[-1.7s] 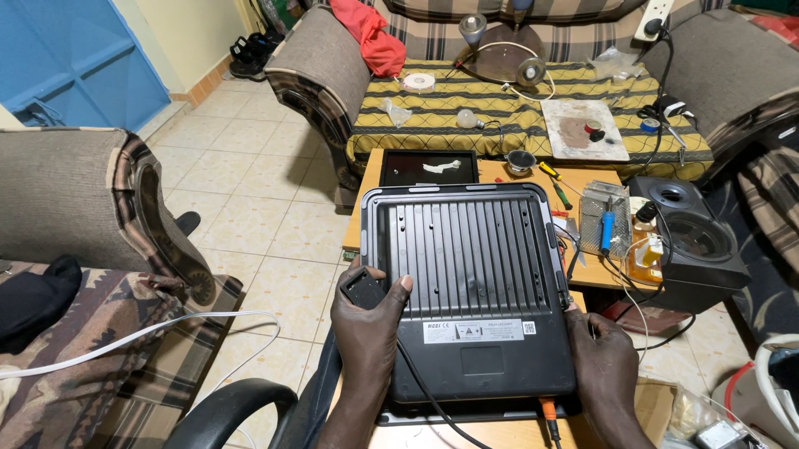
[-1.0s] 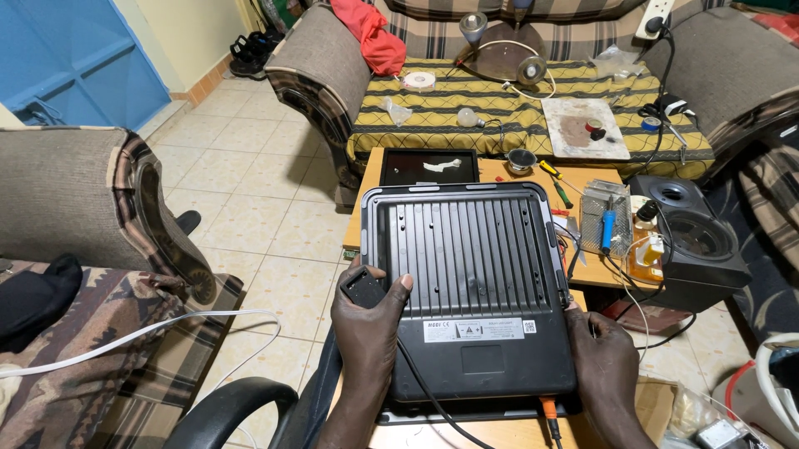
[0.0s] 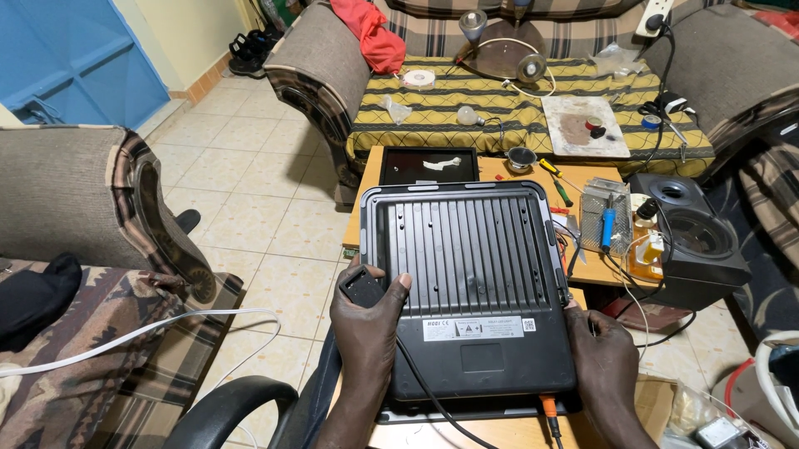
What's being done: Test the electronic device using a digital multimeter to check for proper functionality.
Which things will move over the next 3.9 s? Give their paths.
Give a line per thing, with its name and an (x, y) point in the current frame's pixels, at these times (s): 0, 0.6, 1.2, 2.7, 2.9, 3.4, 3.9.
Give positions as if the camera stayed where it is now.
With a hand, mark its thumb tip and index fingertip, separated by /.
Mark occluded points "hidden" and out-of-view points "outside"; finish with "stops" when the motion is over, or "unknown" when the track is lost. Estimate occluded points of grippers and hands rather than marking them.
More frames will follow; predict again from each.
black ribbed floodlight: (466, 289) (466, 290) (466, 290) (464, 291) (464, 291) (461, 294) (453, 305)
right hand: (574, 303)/(561, 320) (574, 301)/(557, 328) (574, 303)/(559, 323) (572, 303)/(559, 328) (572, 302)/(559, 326) (568, 309)/(558, 322) (554, 313)/(549, 320)

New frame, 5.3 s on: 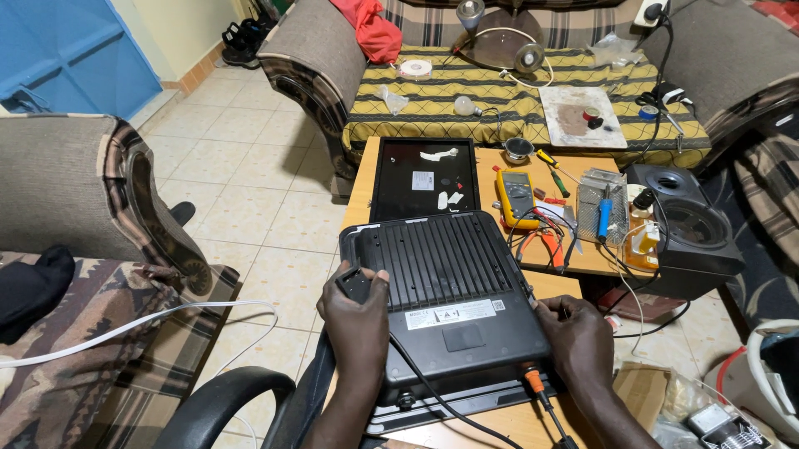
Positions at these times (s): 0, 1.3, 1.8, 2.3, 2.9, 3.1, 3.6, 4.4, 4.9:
small black junction box with cable: (355, 286) (510, 293) (518, 301) (522, 293) stops
left hand: (381, 278)/(374, 277) (528, 301)/(534, 274) (529, 313)/(526, 266) (537, 299)/(549, 279) (533, 301)/(535, 283) (535, 302)/(533, 282) (538, 303)/(535, 282) (538, 314)/(530, 283) (539, 317)/(534, 285)
right hand: (538, 303)/(537, 315) (541, 295)/(540, 272) (535, 297)/(532, 286) (542, 292)/(534, 291) (549, 289)/(540, 294) (549, 287)/(541, 297) (552, 288)/(542, 292) (537, 304)/(539, 296) (544, 304)/(544, 301)

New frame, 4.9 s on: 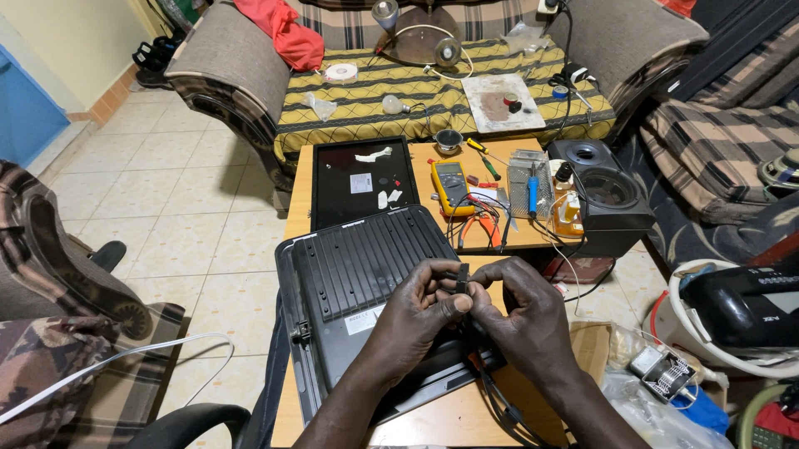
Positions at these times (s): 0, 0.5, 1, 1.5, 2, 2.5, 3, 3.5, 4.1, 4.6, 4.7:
small black junction box with cable: (458, 281) (453, 275) (453, 277) (457, 275) (454, 290) (439, 317) (441, 321) (433, 342) (472, 293) stops
small junction box cover: (466, 277) (519, 283) (513, 295) (515, 302) (533, 290) (504, 314) (489, 331) hidden hidden hidden hidden
left hand: (469, 300)/(464, 270) (463, 289)/(460, 270) (453, 280)/(459, 261) (455, 284)/(459, 265) (462, 301)/(462, 287) (453, 322)/(450, 311) (457, 330)/(453, 314) (450, 351)/(441, 332) (461, 261)/(488, 276) (460, 264)/(497, 280) (464, 264)/(499, 283)
right hand: (473, 287)/(473, 284) (497, 269)/(494, 272) (495, 296)/(495, 282) (515, 282)/(506, 261) (535, 288)/(530, 270) (500, 295)/(498, 298) (485, 313)/(482, 314) (473, 353)/(471, 352) (512, 291)/(511, 302) (500, 210)/(502, 223) (467, 204)/(485, 194)

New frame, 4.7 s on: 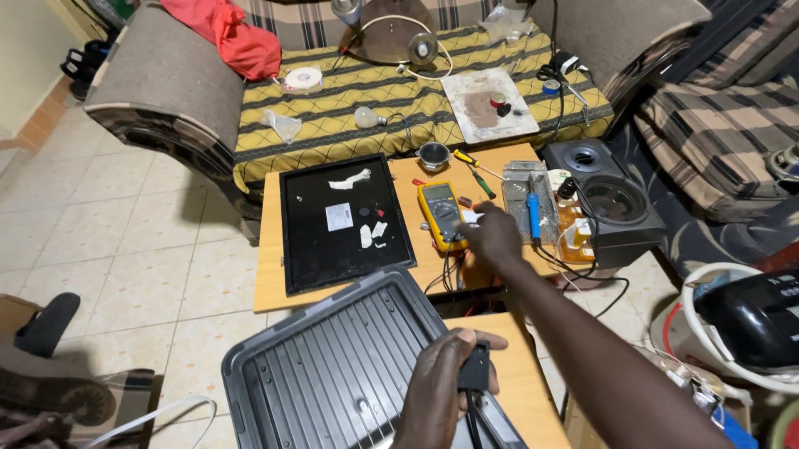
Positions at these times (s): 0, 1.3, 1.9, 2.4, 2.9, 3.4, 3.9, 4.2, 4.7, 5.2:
small black junction box with cable: (474, 367) (462, 360) (464, 362) (454, 367) (391, 440) (358, 431) (365, 439) (366, 437) (370, 436) (373, 437)
yellow digital multimeter: (444, 216) (474, 147) (540, 120) (567, 222) (397, 366) (387, 392) (393, 377) (391, 379) (391, 374) (400, 377)
red and black test leads: (459, 268) (442, 244) (522, 266) (568, 337) (531, 374) hidden hidden hidden (514, 416) (514, 416)
left hand: (462, 326)/(503, 342) (451, 317)/(485, 333) (454, 320)/(487, 338) (436, 327)/(478, 350) (360, 414)/(412, 408) (322, 402)/(379, 392) (323, 411)/(383, 400) (328, 407)/(385, 403) (331, 410)/(388, 403) (338, 408)/(387, 405)
right hand: (455, 225)/(474, 210) (496, 148)/(482, 150) (584, 131)/(537, 127) (606, 263)/(581, 203) (419, 426)/(440, 335) (410, 369)/(415, 356) (402, 367)/(398, 354) (393, 364)/(408, 359) (405, 342)/(418, 351) (416, 363)/(402, 344)

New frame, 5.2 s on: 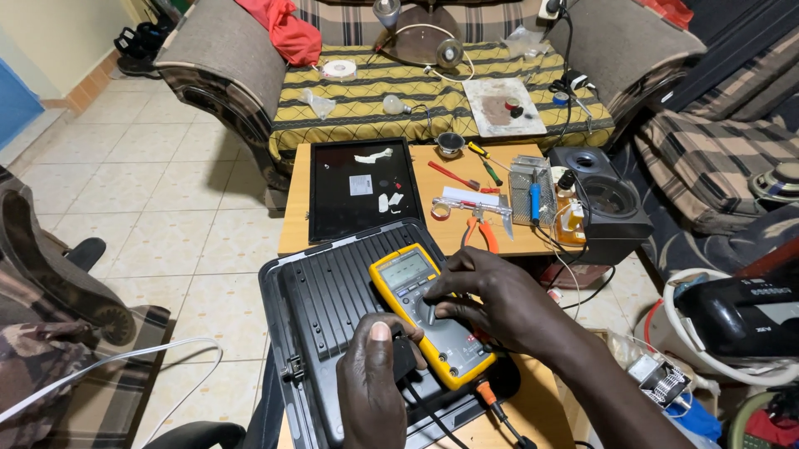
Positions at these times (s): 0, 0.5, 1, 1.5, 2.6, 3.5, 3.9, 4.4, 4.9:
small black junction box with cable: (403, 357) (433, 355) (502, 356) (502, 353) (482, 313) (494, 322) (500, 326) (469, 310) (487, 320)
red and black test leads: (529, 337) (529, 337) (533, 339) (612, 288) (556, 334) (577, 314) (560, 331) (549, 319) (565, 340)
left hand: (378, 325)/(415, 337) (412, 343)/(440, 339) (505, 306)/(504, 343) (498, 303)/(500, 340) (503, 272)/(507, 273) (554, 321)/(555, 328) (502, 260)/(540, 287) (476, 263)/(491, 265) (491, 267)/(512, 272)
right hand: (438, 312)/(426, 297) (515, 257)/(512, 259) (530, 313)/(517, 349) (700, 202)/(702, 198) (559, 374)/(577, 398) (521, 206)/(509, 234) (512, 265)/(536, 280) (634, 348)/(670, 379) (660, 328)/(666, 336)

